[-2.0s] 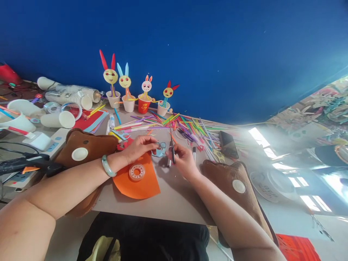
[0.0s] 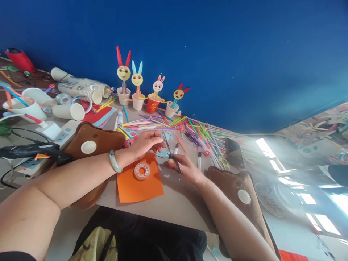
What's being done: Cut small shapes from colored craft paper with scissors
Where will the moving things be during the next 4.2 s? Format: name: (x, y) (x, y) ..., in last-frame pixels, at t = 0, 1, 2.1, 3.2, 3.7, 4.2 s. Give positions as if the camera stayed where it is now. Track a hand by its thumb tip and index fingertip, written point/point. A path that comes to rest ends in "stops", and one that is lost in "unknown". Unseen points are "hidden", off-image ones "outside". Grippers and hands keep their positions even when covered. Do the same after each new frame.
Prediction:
small light blue paper piece with drawn circle: (165, 136) (165, 136) (164, 137) (164, 140) (161, 144) (162, 146)
left hand: (165, 139)/(165, 143) (164, 139)/(164, 143) (162, 140)/(162, 143) (162, 142)/(161, 145) (162, 143)/(159, 145) (159, 145)/(158, 146)
right hand: (167, 159)/(172, 167) (165, 158)/(173, 167) (164, 159)/(175, 167) (165, 158)/(175, 168) (167, 157)/(179, 165) (175, 157)/(179, 159)

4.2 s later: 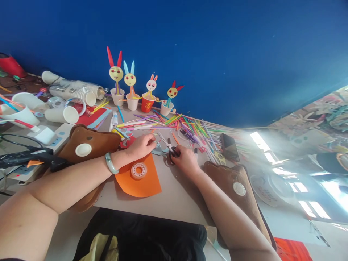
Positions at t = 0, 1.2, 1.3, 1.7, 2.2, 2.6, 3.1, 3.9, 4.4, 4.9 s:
black-handled scissors: (169, 147) (179, 145) (178, 144) (176, 147) (177, 147) (172, 149) (167, 152) stops
small light blue paper piece with drawn circle: (158, 144) (163, 146) (164, 148) (165, 152) (165, 153) (159, 136) stops
left hand: (155, 143)/(154, 145) (163, 147)/(163, 145) (164, 150)/(165, 146) (165, 147)/(165, 150) (166, 158)/(163, 158) (162, 137)/(159, 142) stops
right hand: (172, 155)/(176, 156) (169, 150)/(169, 150) (167, 151)/(167, 152) (166, 155)/(169, 157) (166, 153)/(170, 156) (163, 156)/(171, 159) (160, 160)/(167, 165) (162, 159)/(168, 165) stops

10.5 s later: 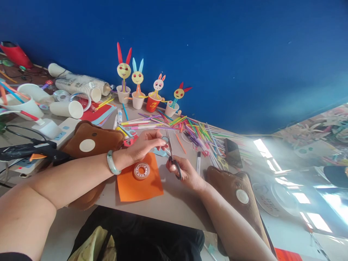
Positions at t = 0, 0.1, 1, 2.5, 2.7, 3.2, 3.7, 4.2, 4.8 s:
black-handled scissors: (171, 154) (171, 154) (171, 155) (171, 155) (172, 155) (183, 150) (178, 152) (182, 150) (172, 154)
small light blue paper piece with drawn circle: (165, 140) (165, 140) (165, 139) (164, 137) (164, 137) (170, 155) (170, 157) (168, 143) (167, 141)
left hand: (167, 142)/(160, 143) (167, 141)/(160, 143) (166, 142)/(159, 143) (166, 139)/(159, 141) (165, 139)/(159, 141) (170, 157)/(166, 156) (169, 157)/(167, 157) (170, 145)/(166, 148) (171, 143)/(167, 147)
right hand: (168, 165)/(172, 170) (169, 165)/(172, 170) (168, 165)/(172, 170) (167, 164)/(172, 170) (167, 164)/(172, 170) (172, 156)/(175, 159) (169, 159)/(177, 163) (172, 156)/(174, 160) (167, 164)/(168, 167)

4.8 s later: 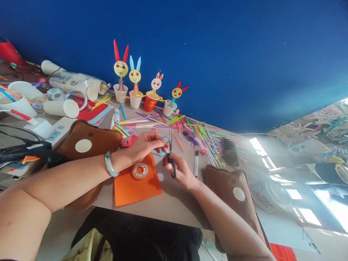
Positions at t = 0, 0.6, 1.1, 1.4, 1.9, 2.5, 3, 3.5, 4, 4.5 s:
left hand: (169, 142)/(165, 146) (169, 142)/(164, 147) (169, 142)/(164, 146) (169, 143)/(164, 146) (168, 142)/(164, 145) (167, 140)/(163, 145) (166, 140)/(161, 144) (166, 138)/(160, 143) stops

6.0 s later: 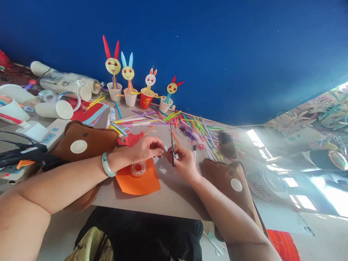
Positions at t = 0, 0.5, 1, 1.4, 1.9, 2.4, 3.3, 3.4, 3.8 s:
black-handled scissors: (172, 146) (175, 145) (175, 144) (170, 148) (168, 151) stops
small light blue paper piece with drawn circle: (165, 149) (166, 149) (167, 149) (160, 138) stops
left hand: (164, 152)/(163, 152) (167, 153)/(164, 152) (167, 152)/(166, 151) (162, 139)/(159, 143) (159, 139)/(156, 141) (158, 139)/(155, 141) (159, 139)/(157, 141) stops
right hand: (165, 154)/(172, 157) (165, 153)/(171, 156) (165, 151)/(171, 156) (164, 158)/(172, 160) (163, 162)/(173, 164) (163, 163)/(174, 164) stops

